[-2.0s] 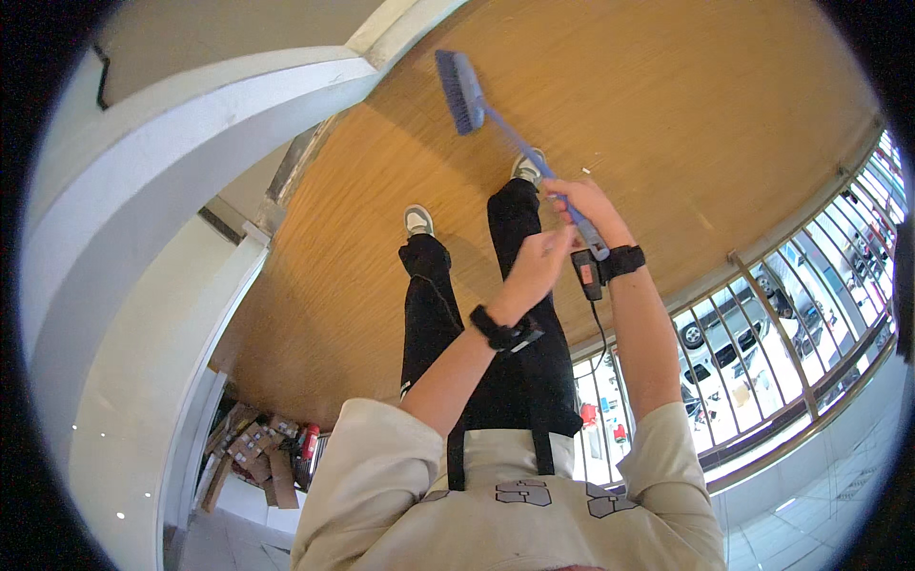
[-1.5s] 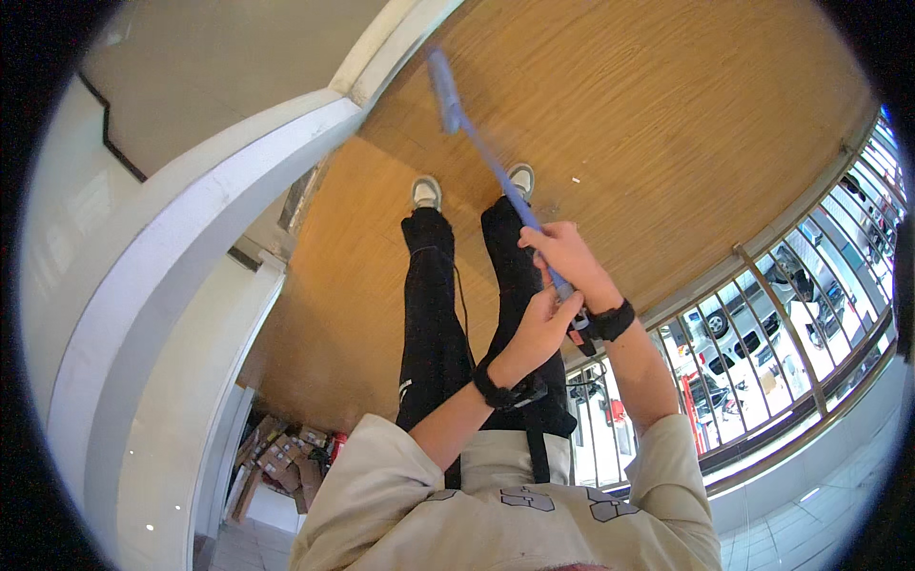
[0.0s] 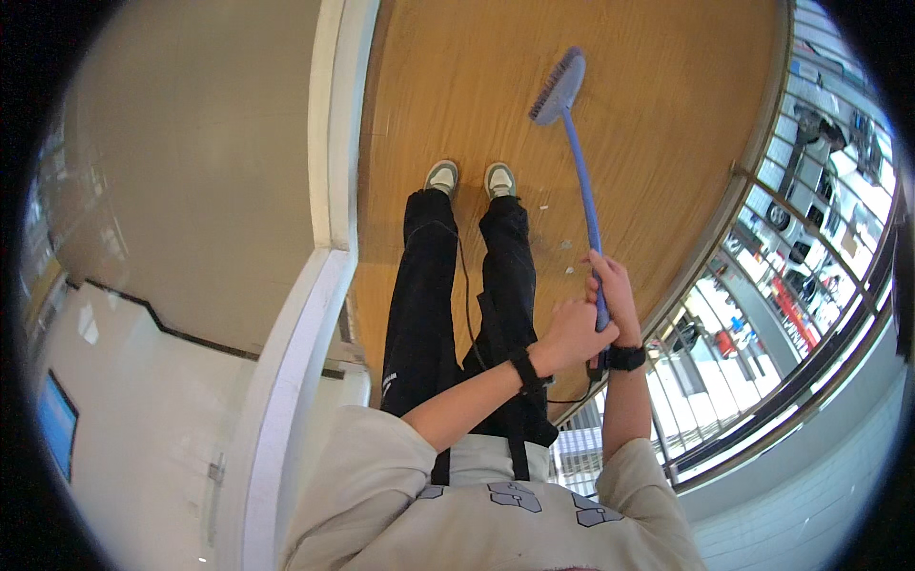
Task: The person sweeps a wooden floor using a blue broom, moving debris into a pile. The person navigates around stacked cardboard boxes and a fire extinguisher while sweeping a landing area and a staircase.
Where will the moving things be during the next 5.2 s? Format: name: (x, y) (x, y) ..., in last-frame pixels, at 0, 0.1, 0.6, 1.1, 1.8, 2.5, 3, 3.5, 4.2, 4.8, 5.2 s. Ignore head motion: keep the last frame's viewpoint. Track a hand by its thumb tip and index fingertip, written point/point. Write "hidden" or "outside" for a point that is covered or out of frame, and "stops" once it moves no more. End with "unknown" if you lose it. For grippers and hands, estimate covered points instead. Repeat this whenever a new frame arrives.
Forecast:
blue broom: (580, 164) (595, 203) (595, 340) (571, 315) (690, 131) (606, 366) (613, 320) (713, 156) (725, 265) (705, 276) (767, 204)
left hand: (607, 323)/(589, 331) (590, 363)/(570, 366) (561, 385)/(548, 386) (546, 337)/(523, 335) (705, 145)/(689, 127) (592, 395)/(586, 397) (617, 322)/(610, 329) (752, 145)/(742, 154) (730, 306)/(728, 310) (717, 274)/(715, 279) (782, 249)/(782, 257)
right hand: (593, 251)/(586, 262) (587, 295)/(578, 305) (561, 352)/(554, 356) (532, 308)/(522, 311) (651, 90)/(642, 86) (573, 360)/(565, 362) (585, 297)/(581, 297) (674, 96)/(671, 96) (703, 270)/(699, 274) (685, 258)/(683, 260) (761, 197)/(757, 201)

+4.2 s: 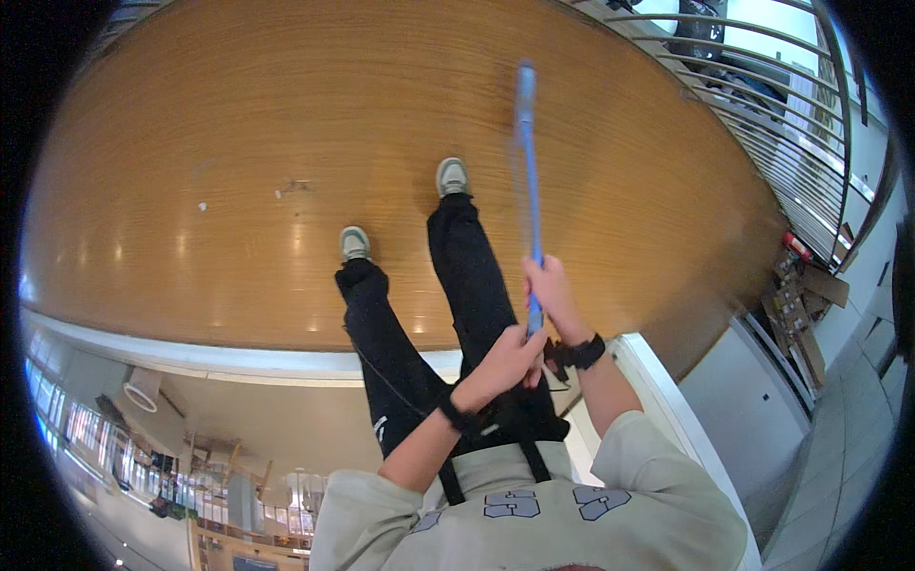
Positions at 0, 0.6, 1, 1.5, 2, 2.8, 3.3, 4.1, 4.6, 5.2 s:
blue broom: (532, 186) (570, 138) (400, 119) (617, 145) (681, 136) (519, 95) (393, 143) (424, 87) (208, 206) (142, 223)
left hand: (545, 330)/(539, 350) (541, 212)/(543, 235) (446, 272)/(456, 300) (627, 285)/(607, 296) (692, 171)/(679, 182) (536, 188)/(530, 214) (468, 272)/(470, 295) (445, 177)/(449, 208) (231, 294)/(246, 314) (170, 327)/(186, 342)
right hand: (525, 257)/(526, 272) (534, 186)/(534, 199) (387, 215)/(398, 236) (596, 209)/(595, 225) (668, 156)/(670, 161) (511, 152)/(519, 163) (440, 205)/(447, 208) (452, 146)/(457, 152) (255, 246)/(262, 251) (190, 254)/(194, 258)

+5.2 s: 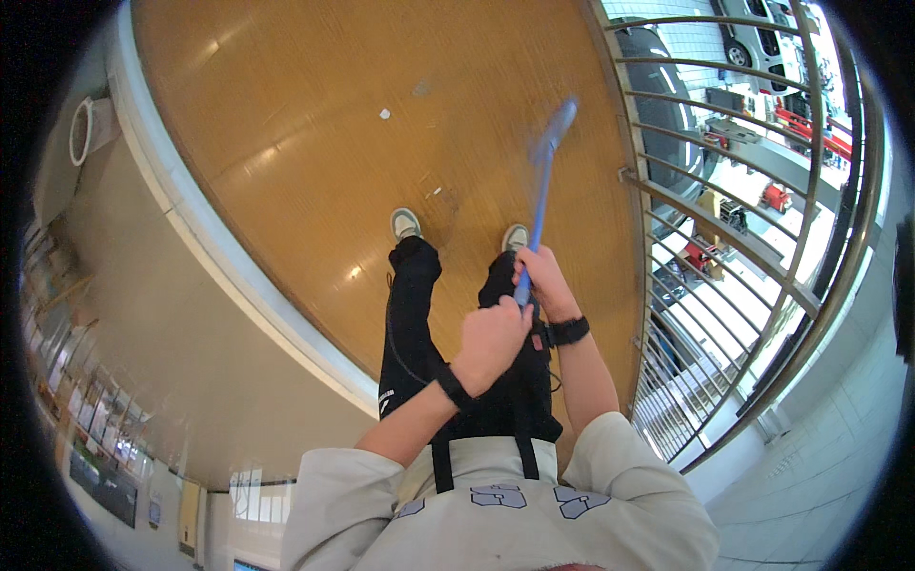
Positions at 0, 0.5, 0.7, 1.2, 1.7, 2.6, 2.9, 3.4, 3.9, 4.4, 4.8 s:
blue broom: (542, 196) (609, 166) (604, 111) (525, 28) (445, 224) (465, 87) (420, 2) (397, 152) (436, 334) (353, 197) (284, 11)
left hand: (532, 307)/(509, 318) (600, 212)/(584, 225) (600, 133)/(584, 150) (550, 112)/(551, 138) (596, 268)/(610, 274) (560, 39)/(571, 52) outside (545, 153)/(565, 170) (467, 319)/(476, 312) (392, 130)/(409, 125) outside
right hand: (518, 250)/(520, 258) (584, 196)/(586, 202) (578, 136)/(580, 140) (517, 99)/(523, 103) (543, 271)/(553, 263) (522, 75)/(539, 66) outside (488, 157)/(491, 155) (472, 323)/(482, 315) (398, 162)/(411, 151) outside

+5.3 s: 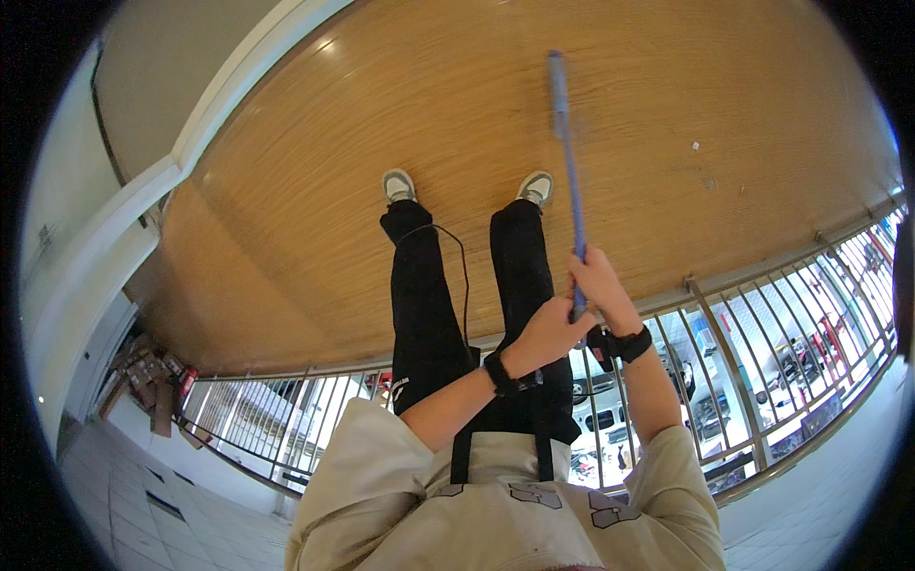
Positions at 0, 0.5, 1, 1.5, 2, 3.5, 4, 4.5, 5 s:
blue broom: (572, 178) (307, 187) (345, 121) (632, 40) (498, 33) (592, 35) (685, 71) outside (629, 9)
left hand: (590, 313)/(578, 330) (354, 248)/(361, 269) (401, 159)/(407, 184) (689, 148)/(671, 172) (582, 161)/(581, 175) (643, 162)/(630, 170) (682, 191)/(673, 204) (561, 29)/(556, 42) (681, 105)/(675, 120)
right hand: (567, 254)/(571, 266) (339, 231)/(349, 241) (379, 145)/(388, 152) (651, 107)/(654, 121) (528, 105)/(537, 130) (612, 98)/(599, 113) (667, 121)/(657, 138) (501, 11)/(509, 37) (635, 56)/(629, 74)

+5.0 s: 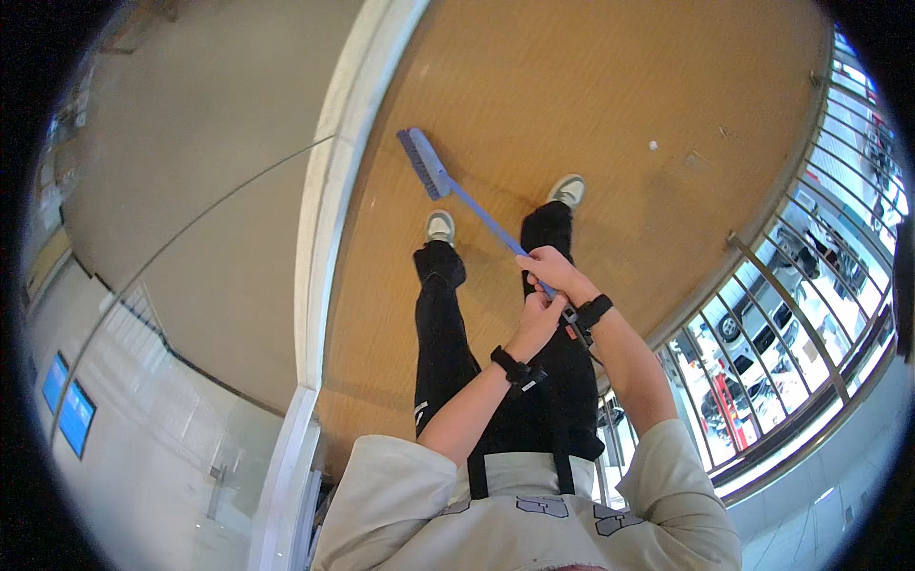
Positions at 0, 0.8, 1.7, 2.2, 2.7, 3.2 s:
blue broom: (488, 218) (725, 262) (749, 152) (797, 103) (749, 233) (776, 181)
left hand: (564, 290)/(566, 306) (695, 376)/(682, 378) (767, 134)/(766, 133) (813, 110)/(812, 109) (768, 240)/(765, 236) (786, 174)/(790, 175)
right hand: (519, 259)/(526, 272) (701, 321)/(695, 330) (720, 119)/(716, 117) (776, 80)/(772, 79) (724, 224)/(723, 225) (755, 154)/(752, 154)

